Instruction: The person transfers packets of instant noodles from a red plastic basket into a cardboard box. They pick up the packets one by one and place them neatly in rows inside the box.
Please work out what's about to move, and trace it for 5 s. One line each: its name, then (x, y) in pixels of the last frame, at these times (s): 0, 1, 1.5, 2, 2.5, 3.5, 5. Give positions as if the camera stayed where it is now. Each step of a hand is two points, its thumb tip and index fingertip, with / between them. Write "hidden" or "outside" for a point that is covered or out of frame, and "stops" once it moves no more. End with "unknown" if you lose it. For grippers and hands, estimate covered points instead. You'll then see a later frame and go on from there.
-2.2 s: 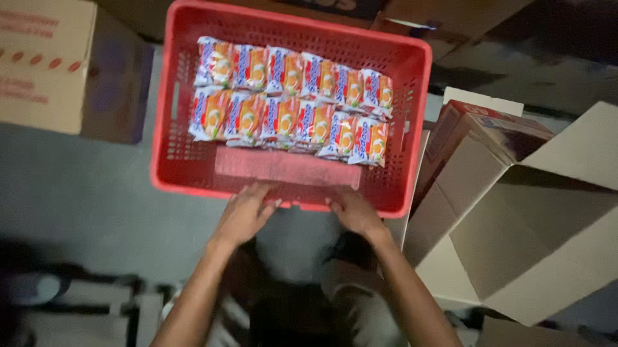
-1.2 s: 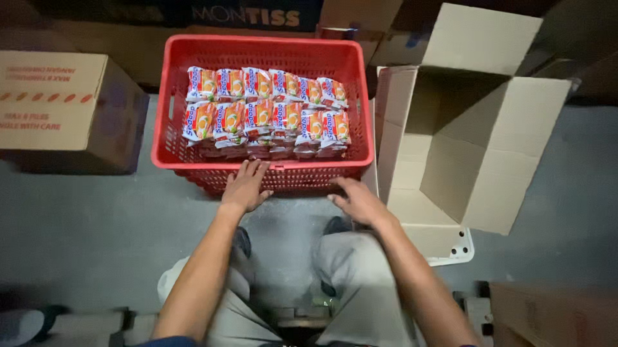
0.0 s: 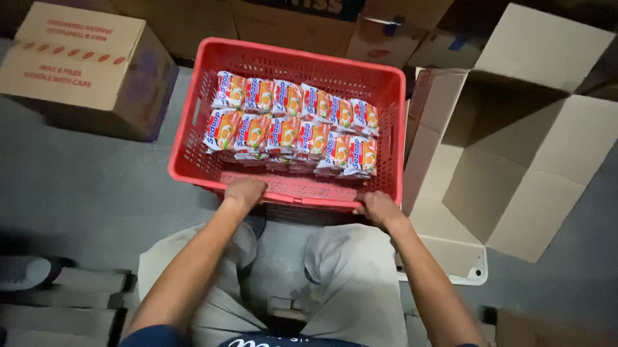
Sedaap instant noodle packet: (223, 129) (223, 129) (223, 129) (223, 129) (203, 129) (324, 166) (406, 191)
left hand: (257, 194)/(257, 193) (258, 211)/(256, 207) (280, 185)/(280, 175) (252, 137)/(228, 131) (220, 135)/(185, 122) (312, 188)/(327, 131) (335, 192)/(336, 162)
right hand: (354, 208)/(353, 201) (355, 226)/(351, 220) (349, 188)/(348, 186) (337, 176)/(336, 168) (311, 170)/(308, 166) (348, 148)/(345, 150) (406, 194)/(406, 186)

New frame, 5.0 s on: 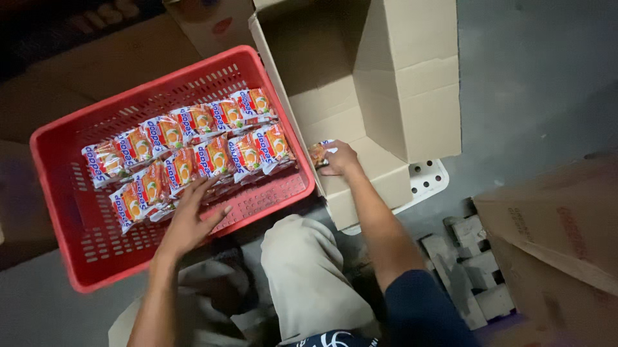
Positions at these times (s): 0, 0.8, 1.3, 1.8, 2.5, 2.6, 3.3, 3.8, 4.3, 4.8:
Sedaap instant noodle packet: (127, 205) (127, 205) (127, 205) (127, 205) (127, 205) (127, 205) (155, 179) (237, 210) (357, 153) (329, 148)
left hand: (230, 211)/(217, 179) (225, 215)/(215, 185) (227, 216)/(218, 188) (224, 217)/(215, 187) (144, 198)/(138, 197) (151, 188)/(127, 189) (160, 197)/(141, 175) (226, 248)/(214, 186) (219, 233)/(211, 196) (214, 234)/(207, 201)
right hand: (328, 154)/(325, 146) (324, 165)/(325, 154) (324, 170)/(317, 155) (350, 160)/(330, 156) (199, 234)/(189, 209) (205, 227)/(202, 208) (212, 200)/(217, 190) (240, 203)/(228, 182) (371, 152)/(383, 140) (335, 145)/(344, 139)

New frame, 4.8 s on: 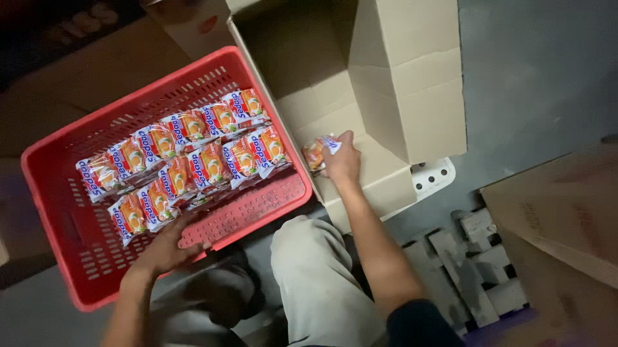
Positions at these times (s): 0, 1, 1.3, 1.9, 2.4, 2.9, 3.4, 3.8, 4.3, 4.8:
Sedaap instant noodle packet: (127, 217) (127, 217) (127, 217) (127, 217) (127, 217) (127, 217) (127, 217) (118, 222) (119, 218) (118, 194)
left hand: (206, 249)/(198, 214) (202, 247)/(193, 217) (201, 244)/(193, 215) (182, 237)/(176, 216) (130, 214)/(117, 213) (144, 207)/(116, 210) (144, 210)/(104, 210) (143, 232)/(120, 199) (130, 224)/(114, 203) (135, 198)/(132, 203)
right hand: (327, 149)/(337, 142) (321, 144)/(318, 136) (320, 145)/(313, 136) (308, 142)/(308, 136) (206, 235)/(196, 218) (236, 231)/(224, 212) (244, 221)/(240, 205) (239, 222)/(238, 208) (235, 219)/(233, 207) (215, 222)/(215, 214)

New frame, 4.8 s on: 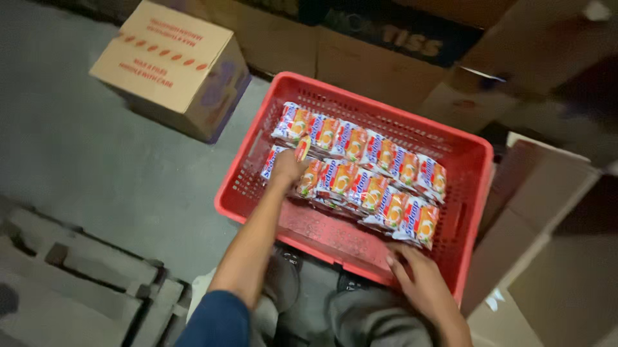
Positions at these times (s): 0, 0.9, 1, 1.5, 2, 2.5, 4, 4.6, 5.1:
Sedaap instant noodle packet: (302, 149) outside outside (520, 297) (508, 277) (508, 274) (509, 293) stops
left hand: (310, 163)/(301, 163) (496, 315)/(493, 293) (460, 293)/(458, 279) (401, 263)/(395, 256) (386, 255)/(382, 248) (376, 250)/(373, 244) (359, 236)/(346, 219) (346, 184)/(317, 170) (352, 184)/(323, 168)
right hand: (389, 260)/(385, 249) outside outside (516, 297)/(528, 308) (509, 278)/(515, 284) (506, 271)/(515, 281) (561, 278)/(582, 273) (413, 219)/(415, 213) (422, 217)/(423, 213)

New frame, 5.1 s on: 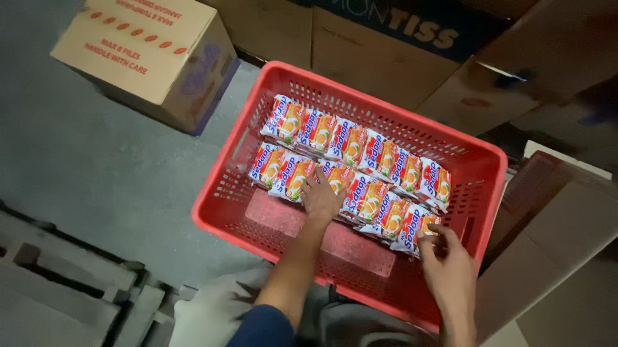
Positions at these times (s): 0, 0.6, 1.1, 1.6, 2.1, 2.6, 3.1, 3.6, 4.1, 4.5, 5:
Sedaap instant noodle packet: (334, 178) (399, 234) outside (521, 303) (507, 276) (515, 281) (516, 283) (508, 277) (510, 275) (532, 300) (532, 300)
left hand: (347, 186)/(315, 167) (402, 282)/(395, 210) outside/(439, 308) (358, 306)/(368, 273) (352, 301)/(358, 268) (352, 300)/(356, 268) (353, 302)/(360, 270) (363, 307)/(362, 269) (363, 303)/(363, 263) (313, 250)/(310, 226) (320, 187)/(303, 170)
right hand: (424, 236)/(425, 230) (468, 246)/(463, 231) outside (537, 317)/(545, 317) (520, 285)/(519, 279) (561, 291)/(553, 282) (553, 295)/(513, 283) (526, 287)/(521, 274) (521, 287)/(520, 273) (609, 329)/outside (441, 275)/(441, 264)

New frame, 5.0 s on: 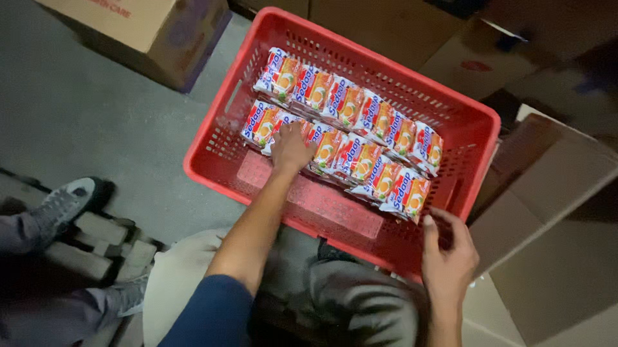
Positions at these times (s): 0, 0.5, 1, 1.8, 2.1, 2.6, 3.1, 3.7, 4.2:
Sedaap instant noodle packet: (291, 132) (294, 131) (356, 154) (484, 325) (515, 325) (534, 271) (506, 225) (492, 216) (490, 219)
left hand: (314, 143)/(298, 126) (306, 146)/(274, 122) (348, 177)/(347, 135) (407, 288)/(412, 241) (398, 264)/(396, 230) (398, 264)/(399, 235) (396, 261)/(389, 232) (393, 260)/(390, 234) (396, 263)/(393, 237)
right hand: (432, 220)/(431, 211) (418, 210)/(420, 205) (418, 217)/(418, 210) outside outside/(585, 329) (570, 295)/(582, 291) (524, 231)/(533, 241) (517, 225)/(509, 214) (533, 228)/(513, 219)

